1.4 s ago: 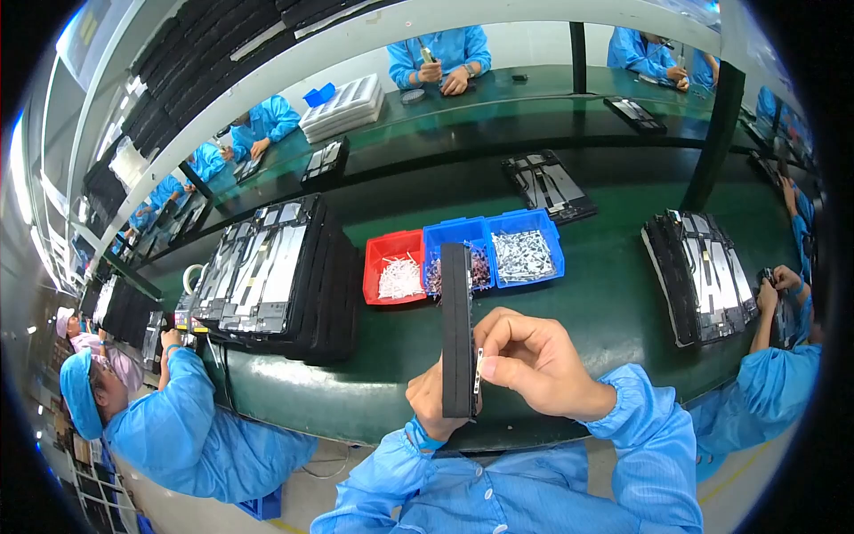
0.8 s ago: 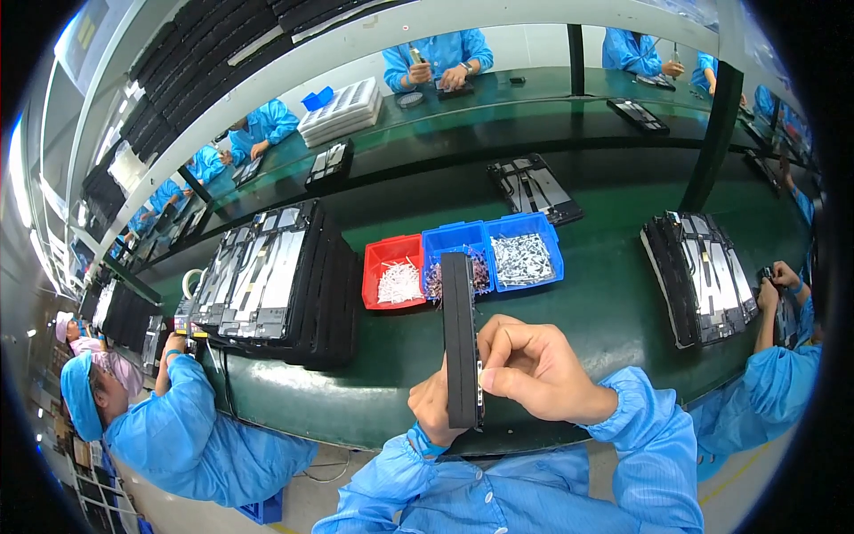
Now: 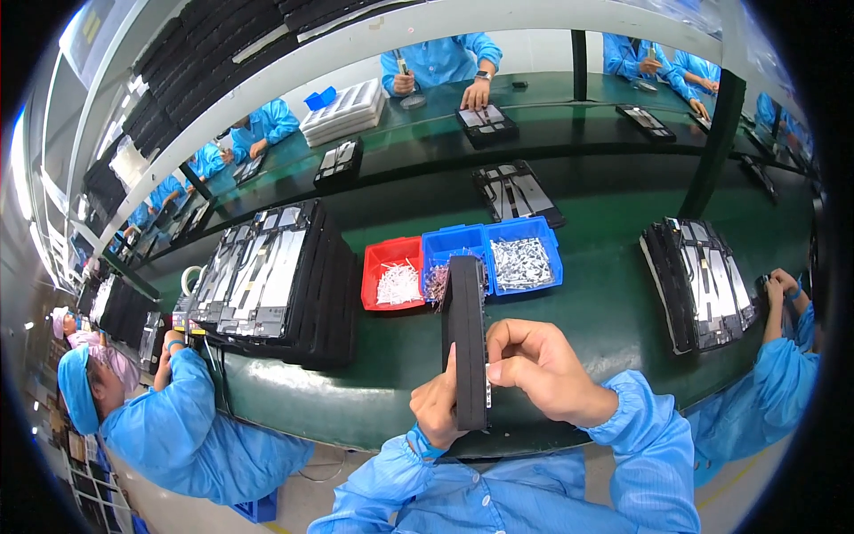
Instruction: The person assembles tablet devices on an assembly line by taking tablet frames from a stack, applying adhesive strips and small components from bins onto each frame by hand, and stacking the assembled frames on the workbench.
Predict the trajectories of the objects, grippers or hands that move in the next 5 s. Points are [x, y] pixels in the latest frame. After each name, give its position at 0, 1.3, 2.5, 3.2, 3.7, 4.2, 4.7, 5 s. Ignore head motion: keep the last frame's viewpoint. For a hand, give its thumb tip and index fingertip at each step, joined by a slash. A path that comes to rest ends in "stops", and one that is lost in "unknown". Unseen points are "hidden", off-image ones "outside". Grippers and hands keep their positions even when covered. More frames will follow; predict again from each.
tablet frame on black foam pad: [467, 343] [604, 351] [605, 293] stops
tablet frame on black foam pad: [518, 195] [518, 195] [460, 201] [456, 166] [538, 393] [523, 401] [518, 410] [518, 409]
thin wire component: hidden hidden hidden hidden [435, 307] [434, 352] [483, 394] [485, 394]
left hand: [475, 377]/[458, 348] [582, 432]/[578, 355] [481, 345]/[481, 336] [449, 317]/[439, 309] [432, 313]/[429, 305] [420, 352]/[420, 345] [477, 399]/[478, 390] [478, 400]/[479, 390]
right hand: [488, 373]/[487, 367] [644, 381]/[653, 371] [482, 217]/[494, 211] [498, 153]/[496, 166] [587, 409]/[576, 407] [565, 402]/[587, 378] [553, 384]/[577, 361] [488, 406]/[488, 383]

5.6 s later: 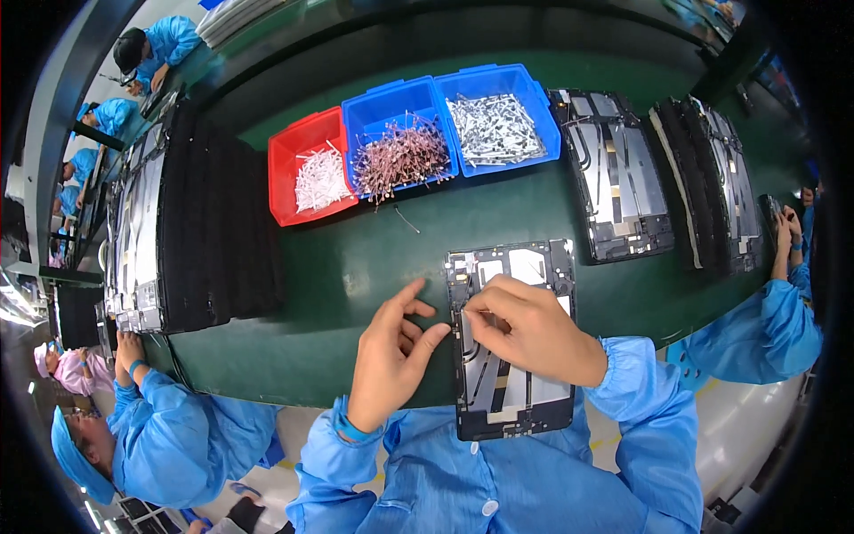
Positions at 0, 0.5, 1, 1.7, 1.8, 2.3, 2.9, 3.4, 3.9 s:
left hand: [444, 322]/[424, 278] [442, 315]/[438, 313] stops

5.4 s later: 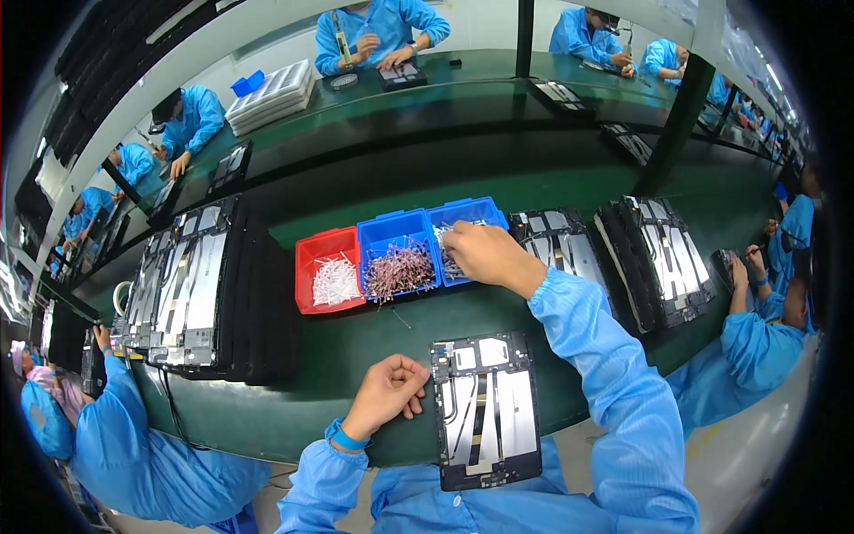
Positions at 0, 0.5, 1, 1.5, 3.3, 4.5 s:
tablet frame on black foam pad: [486, 410] [486, 410] [486, 410] [486, 410] [435, 341] [448, 347]
small silver adhesive strip: hidden [450, 340] [446, 361] [495, 338] [471, 400] [484, 397]
left hand: [427, 373]/[422, 375] [442, 350]/[442, 345] [438, 364]/[443, 364] [332, 291]/[325, 282] [454, 378]/[426, 344] [456, 379]/[451, 361]
right hand: [458, 251]/[454, 247] [460, 336]/[461, 335] [459, 366]/[457, 358] [500, 340]/[501, 337] [475, 402]/[479, 398] [484, 389]/[484, 381]

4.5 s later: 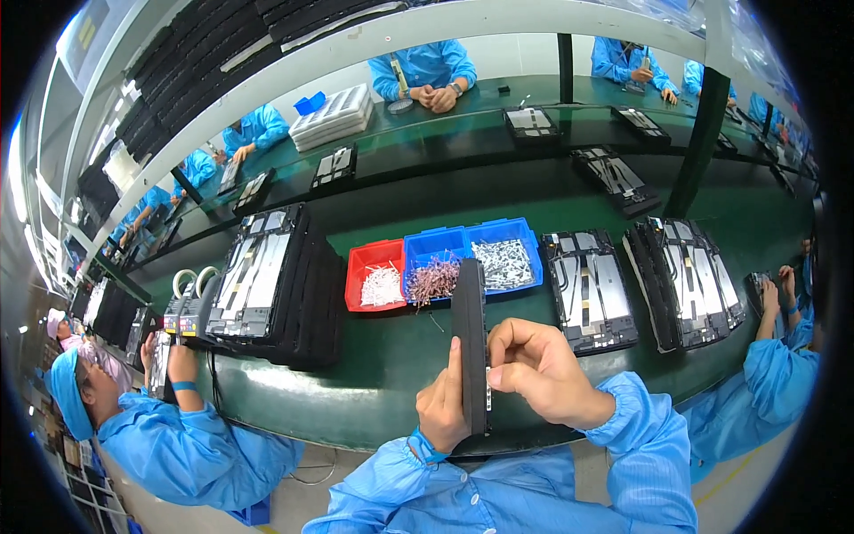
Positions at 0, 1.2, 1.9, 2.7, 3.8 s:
tablet frame on black foam pad: [471, 347] [475, 413] [469, 411] [593, 306] [583, 287]
tablet frame on black foam pad: [615, 179] [615, 179] [615, 179] [615, 179] [551, 185]
left hand: [476, 377]/[471, 358] [464, 382]/[460, 366] [451, 379]/[466, 360] [556, 336]/[548, 313] [470, 342]/[467, 332]
right hand: [489, 375]/[491, 369] [493, 435]/[477, 441] [474, 434]/[448, 437] [632, 295]/[632, 280] [578, 182]/[583, 188]

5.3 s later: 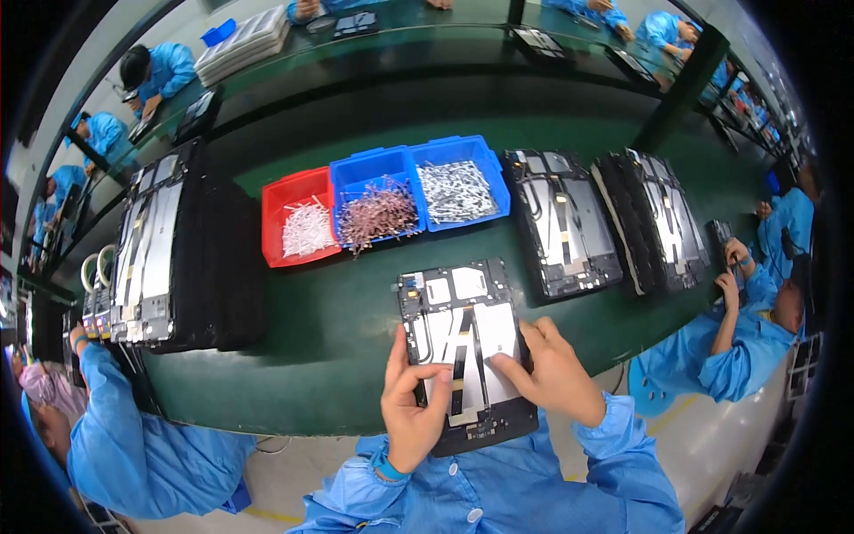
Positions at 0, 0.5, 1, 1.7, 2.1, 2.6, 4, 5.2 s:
thin wire component: [450, 370] [446, 364] [418, 351] [417, 350] [414, 334] [415, 336] [422, 334] hidden
left hand: [445, 373]/[445, 365] [446, 370]/[447, 361] [414, 358]/[417, 349] [404, 356]/[405, 346] [405, 340]/[403, 335] [408, 340]/[404, 343] [409, 340]/[400, 339] [413, 274]/[405, 273]
right hand: [505, 360]/[525, 321] [461, 295]/[457, 271] [443, 357]/[441, 308] [434, 358]/[434, 350] [431, 344]/[433, 338] [433, 349]/[440, 343] [441, 338]/[448, 332] [460, 207]/[464, 206]

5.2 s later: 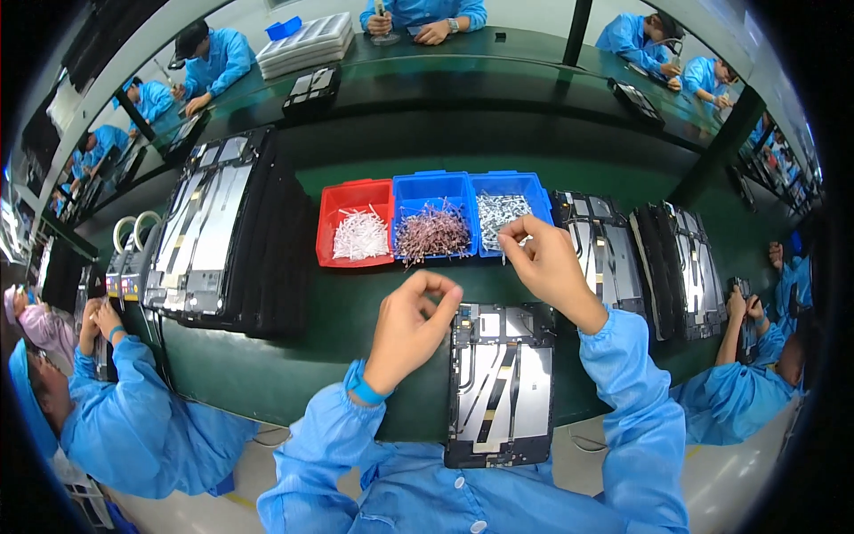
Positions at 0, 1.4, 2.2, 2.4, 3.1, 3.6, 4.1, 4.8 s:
tablet frame on black foam pad: [500, 384] [500, 384] [500, 384] [500, 382] [464, 313] [452, 316] [450, 320] [457, 322]
small silver adhesive strip: [503, 250] [485, 264] [525, 346] [522, 364] [536, 369] [500, 376] stops
left hand: [457, 294]/[449, 292] [475, 271]/[470, 267] [392, 290]/[381, 282] [452, 393]/[434, 358] [463, 358]/[459, 335] [467, 357]/[451, 330] [462, 361]/[455, 338] [470, 358]/[456, 328]
right hand: [508, 237]/[511, 237] [498, 262]/[491, 261] [530, 337]/[531, 334] [526, 361]/[530, 363] [546, 367]/[546, 361] [506, 378]/[508, 373] [505, 383]/[510, 379] [508, 369]/[508, 363]

